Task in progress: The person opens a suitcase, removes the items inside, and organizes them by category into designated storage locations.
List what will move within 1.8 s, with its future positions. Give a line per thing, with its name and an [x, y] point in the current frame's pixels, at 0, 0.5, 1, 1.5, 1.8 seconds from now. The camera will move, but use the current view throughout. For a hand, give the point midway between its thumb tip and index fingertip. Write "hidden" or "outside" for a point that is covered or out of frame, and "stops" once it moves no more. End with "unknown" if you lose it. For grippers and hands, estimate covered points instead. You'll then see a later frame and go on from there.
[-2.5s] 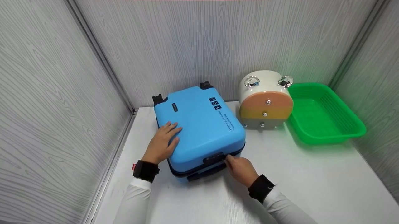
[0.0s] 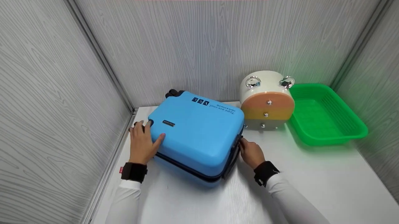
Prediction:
left hand: [154, 125] [158, 133] stops
right hand: [237, 141] [234, 152] [224, 173] [211, 184] [203, 179]

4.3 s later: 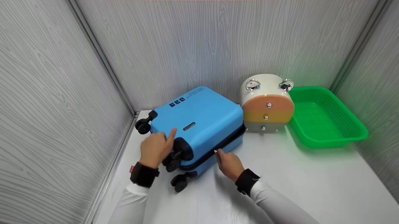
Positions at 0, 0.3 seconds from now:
left hand: [168, 136] [145, 112]

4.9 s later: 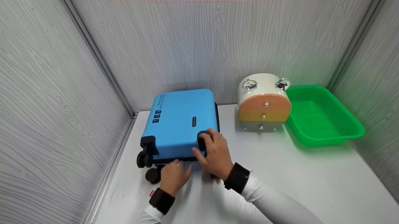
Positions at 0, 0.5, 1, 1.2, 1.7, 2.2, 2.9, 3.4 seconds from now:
left hand: [184, 165] [189, 163] [169, 168] [159, 168] [141, 167] [140, 152] [135, 133] [172, 146]
right hand: [194, 140] [203, 134] [204, 134] [204, 134] [205, 135] [205, 135] [209, 128] [209, 127]

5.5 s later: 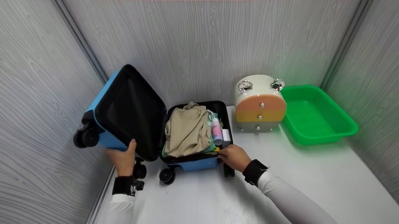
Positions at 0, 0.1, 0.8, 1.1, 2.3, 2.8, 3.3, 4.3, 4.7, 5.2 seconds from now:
blue hard-shell suitcase: [168, 132] [167, 133] [164, 139] stops
green plastic basket: [315, 115] [315, 115] [315, 115] [315, 115] [315, 115] [313, 123] [318, 133] [331, 155] [314, 171] [280, 167]
left hand: [119, 137] [117, 138] [118, 157] [119, 155] [194, 145] stops
right hand: [217, 154] [217, 154] [217, 154] [216, 153] [270, 121] [288, 138] unknown

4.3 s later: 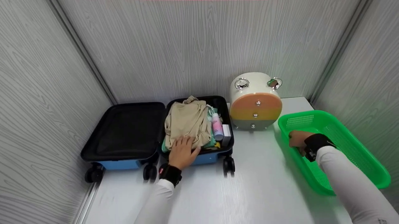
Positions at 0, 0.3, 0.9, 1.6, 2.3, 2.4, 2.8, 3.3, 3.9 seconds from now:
green plastic basket: [330, 151] [315, 166] [281, 162] [272, 160] stops
beige garment: [188, 123] [188, 123] [188, 123] [188, 123] [190, 124] [190, 124] [190, 124] [188, 123] [195, 128]
left hand: [195, 140] [195, 139] [195, 140] [194, 140] [172, 120] [171, 120] [174, 126] [174, 118] [178, 120]
right hand: [287, 141] [270, 152] [241, 148] [233, 141] [214, 127] [210, 127] [202, 132] [201, 133] [217, 122]

